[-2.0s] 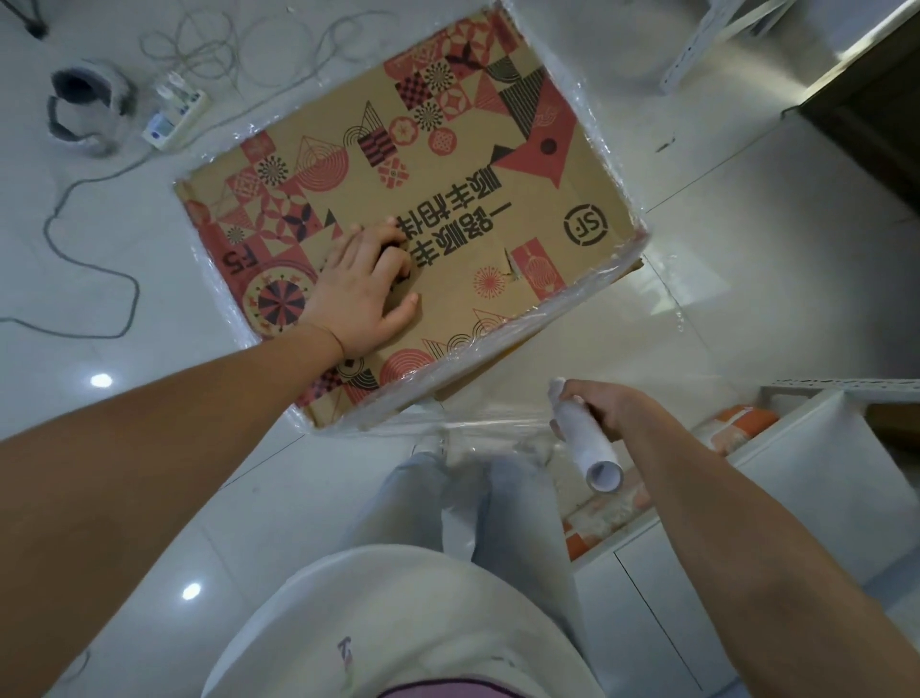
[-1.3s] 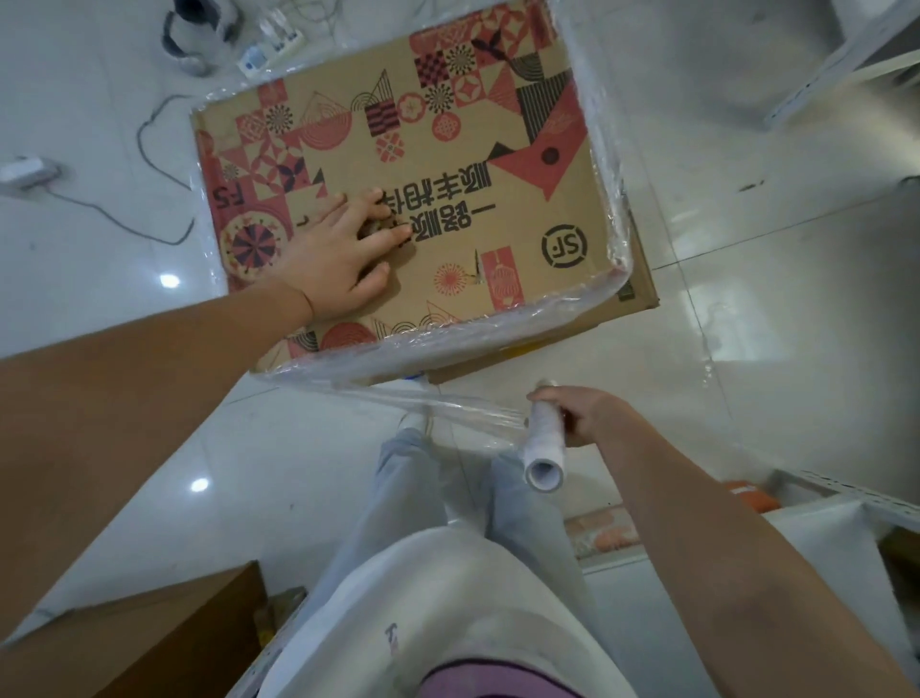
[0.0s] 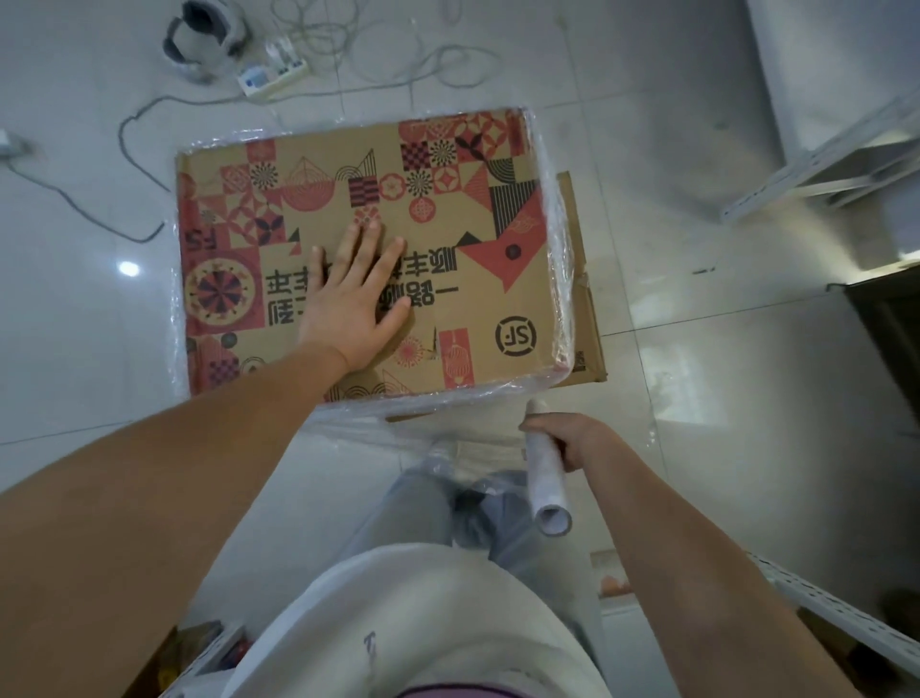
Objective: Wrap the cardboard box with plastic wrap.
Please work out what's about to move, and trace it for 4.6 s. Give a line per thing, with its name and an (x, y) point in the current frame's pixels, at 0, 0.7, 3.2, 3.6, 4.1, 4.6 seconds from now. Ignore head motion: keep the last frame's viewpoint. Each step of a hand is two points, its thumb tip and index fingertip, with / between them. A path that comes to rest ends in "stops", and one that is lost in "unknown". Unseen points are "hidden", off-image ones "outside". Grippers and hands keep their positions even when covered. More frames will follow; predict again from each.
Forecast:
roll of clear plastic wrap: (545, 469) (571, 439) (579, 353) (589, 318) (596, 300) (604, 275)
left hand: (405, 294)/(395, 236) (402, 293)/(393, 242) (458, 213)/(387, 248) (459, 216)/(411, 233) (462, 216)/(414, 232) (464, 216)/(407, 217)
right hand: (514, 428)/(525, 439) (562, 407)/(564, 415) (569, 306)/(568, 333) (559, 282)/(565, 300) (575, 268)/(583, 285) (574, 246)/(580, 262)

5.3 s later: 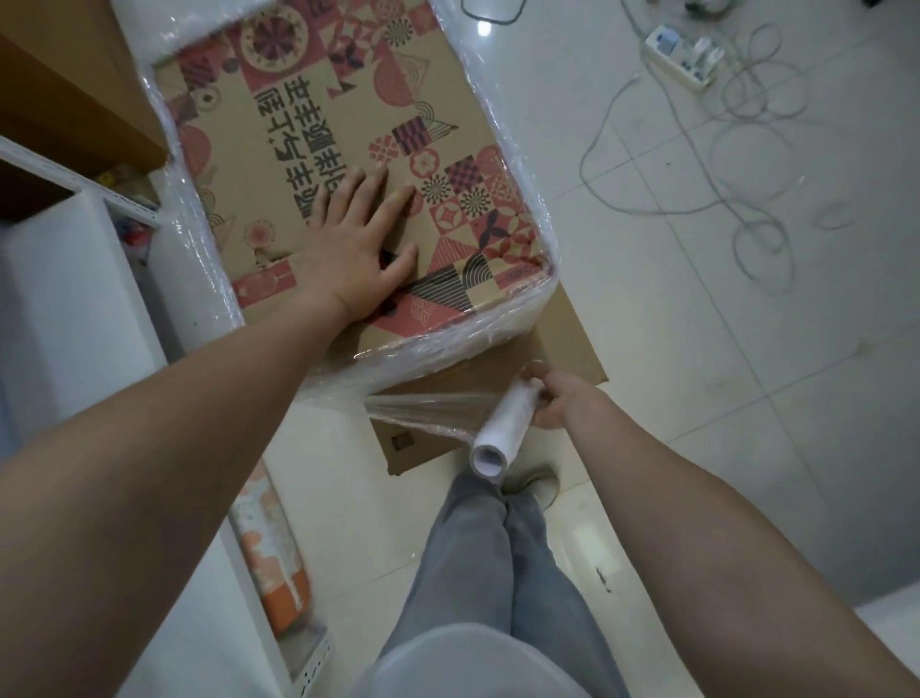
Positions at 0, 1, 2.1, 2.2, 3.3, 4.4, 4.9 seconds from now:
roll of clear plastic wrap: (507, 426) (532, 394) (555, 375) (554, 360) (614, 340) (577, 259) (549, 243)
left hand: (412, 243)/(403, 182) (435, 223)/(397, 188) (420, 196)/(398, 180) (421, 196)/(399, 177) (425, 199)/(410, 180) stops
right hand: (523, 372)/(517, 386) (555, 345)/(546, 370) (564, 337)/(564, 352) (559, 331)/(559, 350) (586, 296)/(573, 310) (555, 253)/(562, 263) (512, 245)/(523, 260)

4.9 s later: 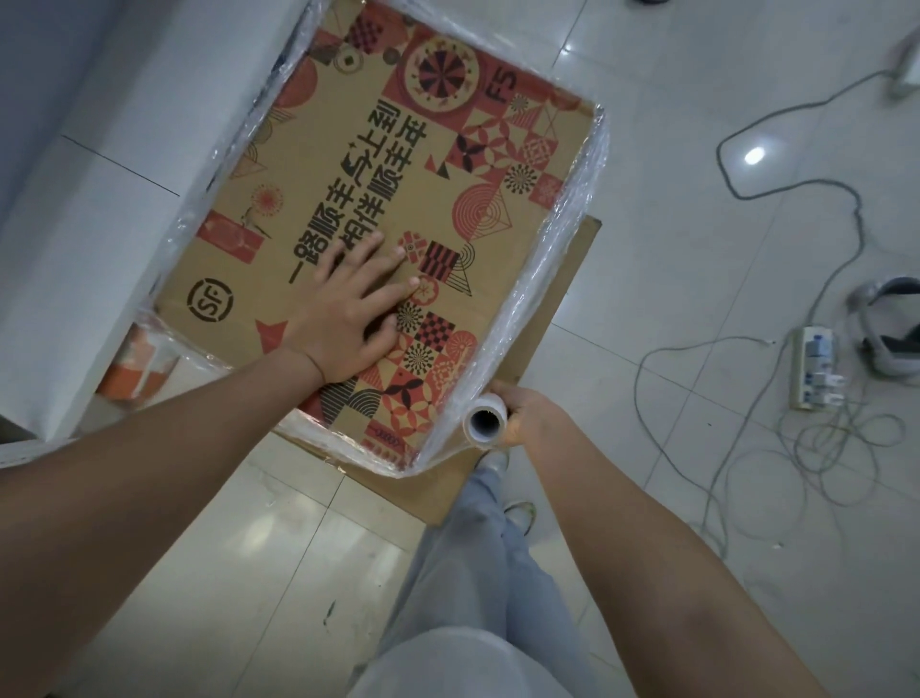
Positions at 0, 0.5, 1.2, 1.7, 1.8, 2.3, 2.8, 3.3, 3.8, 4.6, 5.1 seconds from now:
roll of clear plastic wrap: (487, 417) (488, 409) (518, 425) (522, 409) (529, 418) (568, 402) (599, 377) (587, 364) (600, 331) (633, 281) (621, 286)
left hand: (396, 313)/(410, 283) (397, 311)/(411, 282) (444, 263)/(421, 282) (439, 264)/(418, 288) (440, 265)/(417, 289) (441, 268)/(416, 290) (432, 260)/(410, 239) (422, 225)/(410, 240) (427, 230)/(414, 245) stops
right hand: (464, 387)/(458, 405) (470, 390)/(470, 404) (520, 403)/(520, 412) (513, 383)/(517, 390) (505, 385)/(516, 392) (533, 372)/(545, 380) (572, 327)/(584, 330) (564, 309)/(556, 326) (570, 303)/(581, 316) (594, 247)/(601, 250) (594, 253)/(601, 259)

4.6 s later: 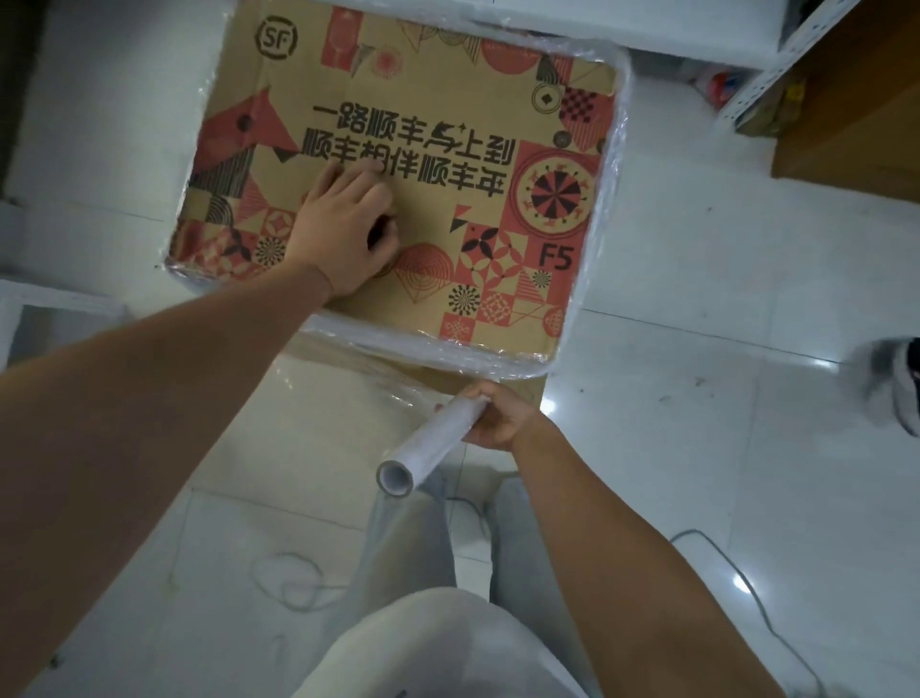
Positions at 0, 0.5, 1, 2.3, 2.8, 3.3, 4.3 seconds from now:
roll of clear plastic wrap: (433, 443) (438, 437) (490, 458) hidden (544, 421) (579, 403) (565, 330)
left hand: (389, 225)/(377, 223) (386, 224)/(374, 218) (387, 226)/(379, 222) (470, 181)/(401, 177) (501, 166)/(403, 179) (504, 161)/(400, 177) (497, 170)/(415, 197)
right hand: (464, 401)/(456, 407) (463, 404)/(467, 414) (483, 425)/(481, 431) unknown

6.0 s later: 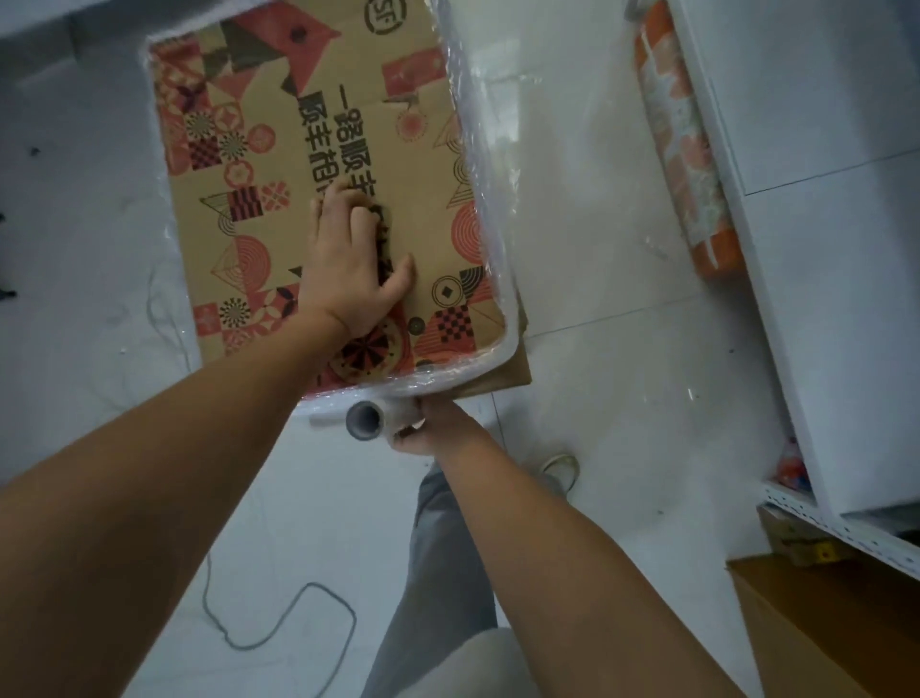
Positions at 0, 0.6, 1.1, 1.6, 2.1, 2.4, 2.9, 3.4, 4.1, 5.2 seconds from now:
roll of clear plastic wrap: (385, 416) (413, 459) (472, 458) (505, 442) (534, 427) (559, 430) (594, 385) (594, 341) (617, 340) (625, 262)
left hand: (408, 256)/(373, 235) (407, 256)/(374, 239) (411, 255)/(379, 242) (404, 250)/(372, 232) (404, 246)/(363, 227) (406, 246)/(366, 229) (405, 246)/(369, 234) (405, 241)/(371, 205) (411, 169)/(390, 200) (408, 168)/(393, 197)
right hand: (401, 399)/(401, 400) (414, 415)/(414, 412) (459, 416)/(465, 413) (495, 381)/(500, 394) (526, 379)/(522, 384) (548, 372)/(545, 379) (564, 343)/(565, 351) (567, 305)/(575, 305) (582, 294)/(593, 309) (591, 233)/(600, 234)

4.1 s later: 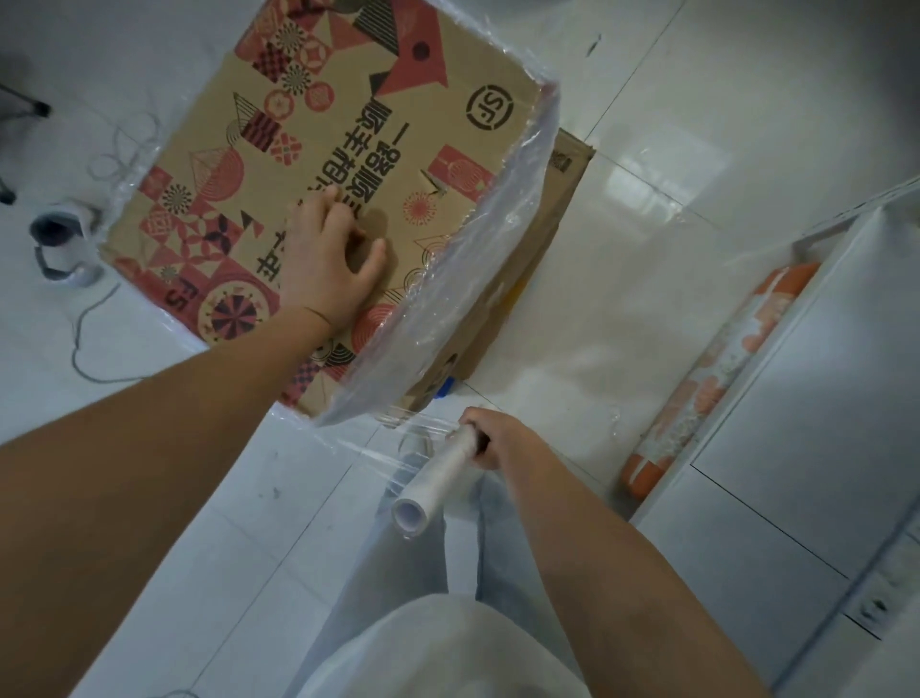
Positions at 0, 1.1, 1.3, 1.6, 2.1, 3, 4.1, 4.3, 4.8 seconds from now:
roll of clear plastic wrap: (437, 478) (497, 438) (492, 428) (489, 422) (471, 346) (501, 316) (516, 293) (525, 296) (556, 291)
left hand: (377, 241)/(352, 242) (374, 239)/(347, 246) (374, 241)/(348, 248) (375, 244)/(349, 251) (371, 243)/(346, 242) (374, 244)/(347, 246) (370, 152)/(357, 184) (373, 157)/(351, 186) (373, 161)/(353, 192)
right hand: (453, 424)/(453, 440) (504, 393)/(505, 401) (482, 382)/(489, 393) (481, 378)/(493, 386) (463, 302)/(469, 317) (497, 290)/(489, 308) (501, 235)/(500, 261) (507, 256)/(505, 263) (528, 249)/(535, 252)

